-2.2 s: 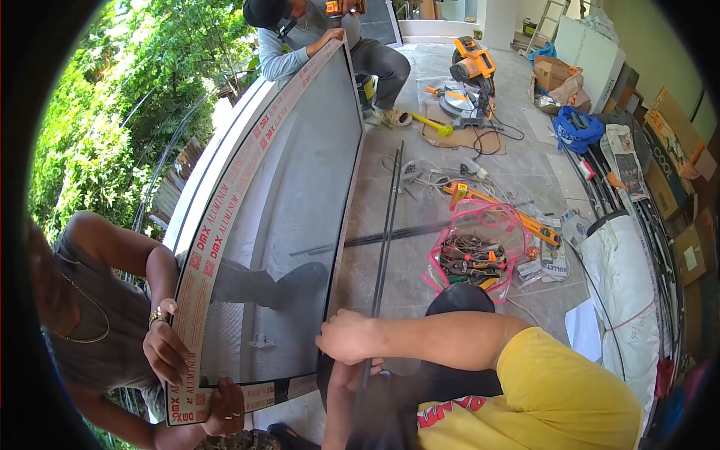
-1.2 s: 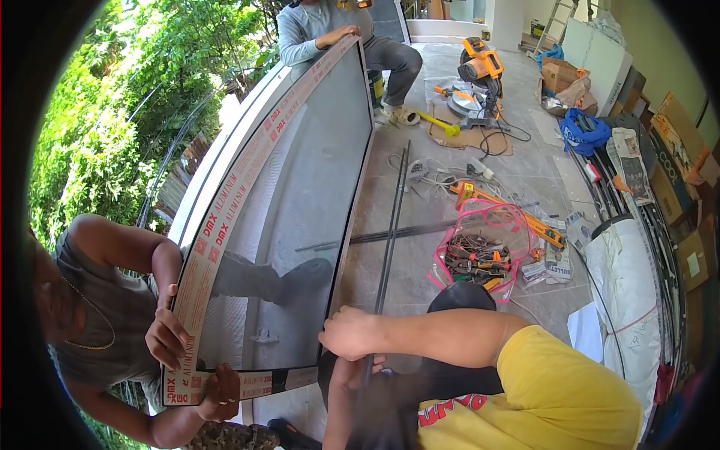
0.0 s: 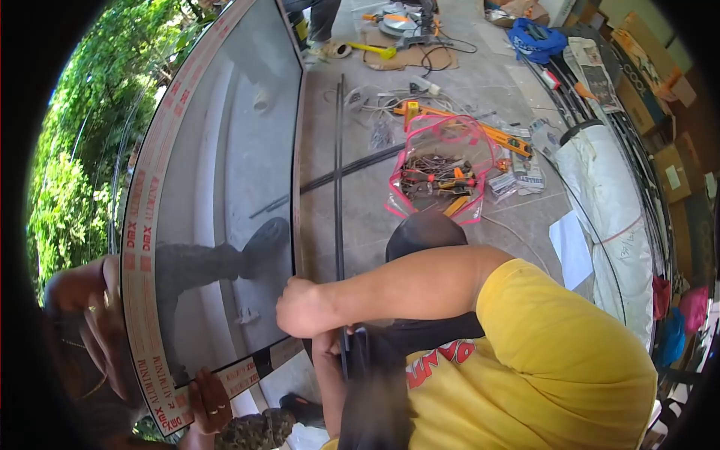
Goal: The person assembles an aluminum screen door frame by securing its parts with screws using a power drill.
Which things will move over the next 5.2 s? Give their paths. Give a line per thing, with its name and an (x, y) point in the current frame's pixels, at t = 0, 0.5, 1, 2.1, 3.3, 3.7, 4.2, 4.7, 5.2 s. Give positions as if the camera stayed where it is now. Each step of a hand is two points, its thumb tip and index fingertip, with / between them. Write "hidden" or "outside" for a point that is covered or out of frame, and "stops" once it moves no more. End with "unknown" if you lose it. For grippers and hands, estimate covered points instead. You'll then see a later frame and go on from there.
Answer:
long black strip: (336, 191) (330, 177) (325, 178) (312, 192) (311, 192) (316, 198) (317, 199) (317, 208) (311, 207)
long black strip: (342, 191) (336, 176) (331, 177) (318, 190) (317, 189) (321, 196) (322, 198) (322, 207) (316, 204)
right hand: (304, 327)/(303, 322) (314, 314)/(306, 311) (315, 315)/(301, 310) (301, 315)/(292, 306) stops

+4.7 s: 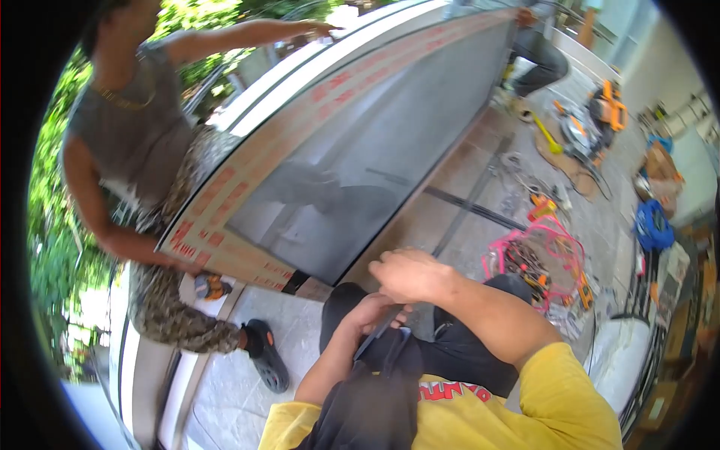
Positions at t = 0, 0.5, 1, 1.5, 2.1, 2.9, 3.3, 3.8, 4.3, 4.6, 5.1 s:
long black strip: (456, 219) (456, 215) (464, 213) (470, 208) (464, 209) (466, 209) (466, 212) (489, 206) (471, 203) (446, 188) (435, 184)
long black strip: (460, 222) (465, 213) (463, 216) (465, 212) (468, 212) (470, 211) (466, 214) (481, 209) (466, 211) stops
left hand: (397, 297)/(407, 299) (399, 299)/(408, 301) (397, 299)/(407, 298) (398, 294)/(408, 298) (398, 297)/(409, 298) (401, 295)/(410, 296) (402, 302)/(409, 295) (429, 296)/(432, 295) (406, 290)/(404, 288) (398, 281)/(396, 280) (393, 255)/(385, 249)
right hand: (390, 289)/(386, 276) (388, 288)/(386, 273) (390, 287)/(387, 276) (395, 290)/(383, 277) (388, 288)/(384, 275) (390, 290)/(385, 276) (388, 287)/(386, 272) (398, 283)/(393, 274) (411, 266)/(408, 259) (414, 260)/(411, 253) (407, 268)/(405, 257)

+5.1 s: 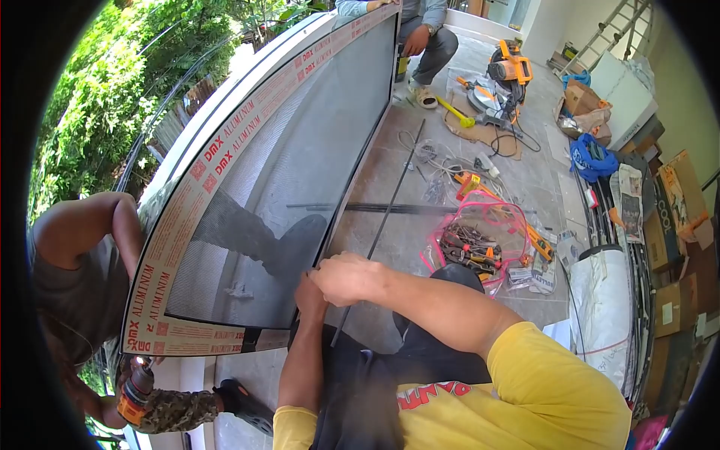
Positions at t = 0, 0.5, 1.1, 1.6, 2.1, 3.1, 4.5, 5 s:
long black strip: (341, 202) (337, 203) (325, 219) (334, 217) (336, 210) (337, 210) (348, 218) (364, 210)
left hand: (329, 281)/(320, 278) (319, 279)/(310, 281) (312, 283)/(310, 279) (302, 319)/(297, 313) (303, 316)/(298, 313) (299, 323)/(297, 319) (305, 325)/(305, 325) (305, 341)/(299, 328)
right hand: (334, 292)/(330, 282) (335, 303)/(332, 290) (322, 255)/(324, 262) (311, 266)/(313, 267) (317, 267)/(312, 265) (308, 264)/(316, 263) (328, 249)/(337, 250) (336, 249)/(349, 252)

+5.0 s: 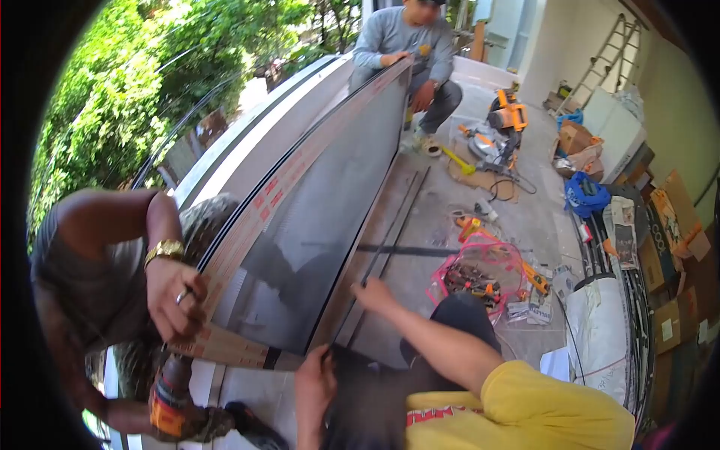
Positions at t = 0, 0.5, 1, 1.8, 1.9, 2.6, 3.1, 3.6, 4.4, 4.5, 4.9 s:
long black strip: (379, 250) (365, 273) (373, 264) (373, 267) (372, 266) (370, 262) (377, 254) (382, 259) (388, 251) (385, 245) (386, 238)
left hand: (329, 359)/(324, 348) (361, 348)/(347, 335) (293, 373)/(273, 374) (282, 355)/(269, 355) (276, 354)/(261, 355) (282, 345)/(277, 346) (265, 342)/(259, 343) (247, 336)/(239, 336) (238, 335)/(228, 325) stops
right hand: (354, 283)/(365, 286) (368, 286)/(367, 278) (363, 278)/(371, 272) (360, 281)/(367, 275) (359, 281)/(367, 275) (355, 283)/(361, 279) (365, 280)/(365, 278) (370, 266)/(371, 264) (374, 256)/(383, 247) (377, 258)/(376, 250) (387, 249)/(373, 243)

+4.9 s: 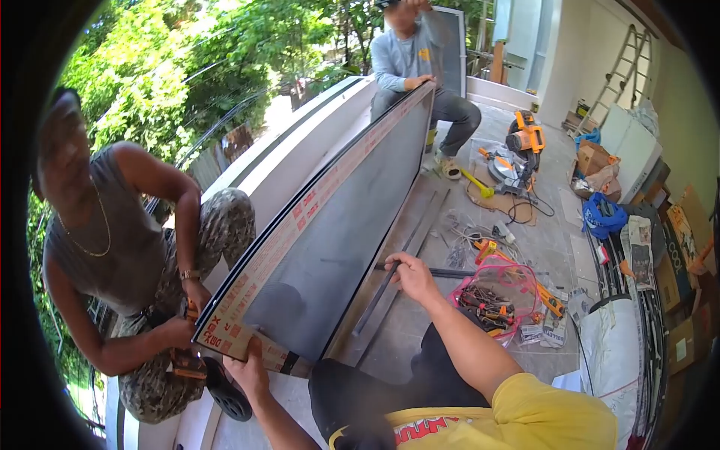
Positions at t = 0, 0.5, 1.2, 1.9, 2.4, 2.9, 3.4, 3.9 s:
aluminum screen door frame: (334, 234) (272, 290) (301, 265) (304, 257) (305, 265) (334, 243) (329, 247) (296, 265)
long black strip: (402, 256) (394, 264) (398, 259) (394, 263) (392, 265) (392, 257) (384, 263) (388, 265)
left hand: (252, 337)/(246, 332) (215, 339)/(181, 324) (233, 342)/(218, 340) (256, 355)/(250, 356) (256, 356)/(250, 357) (250, 358)/(250, 357) (249, 357)/(249, 357) (252, 354)/(247, 351)
right hand: (403, 268)/(389, 261) (397, 264)/(384, 259) (398, 265)/(385, 262) (392, 267)/(381, 264) (392, 267)/(380, 264) (387, 270)/(378, 267) (386, 270)/(377, 266) (391, 262)/(380, 260)

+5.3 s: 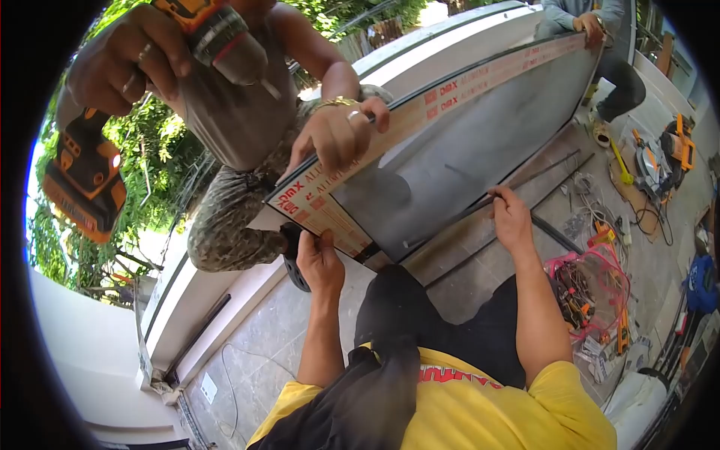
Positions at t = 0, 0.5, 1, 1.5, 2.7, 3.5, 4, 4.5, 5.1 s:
aluminum screen door frame: (450, 157) (397, 184) (398, 182) (409, 181) (437, 150) (428, 160) (423, 164) (463, 142) (431, 155)
long black strip: (495, 193) (472, 209) (471, 214) (478, 203) (508, 198) (507, 202) (505, 203) (512, 198) (505, 205)
right hand: (499, 199)/(493, 191) (482, 205)/(487, 189) (480, 213)/(486, 190) (487, 204)/(487, 189) (504, 210)/(501, 197) stops

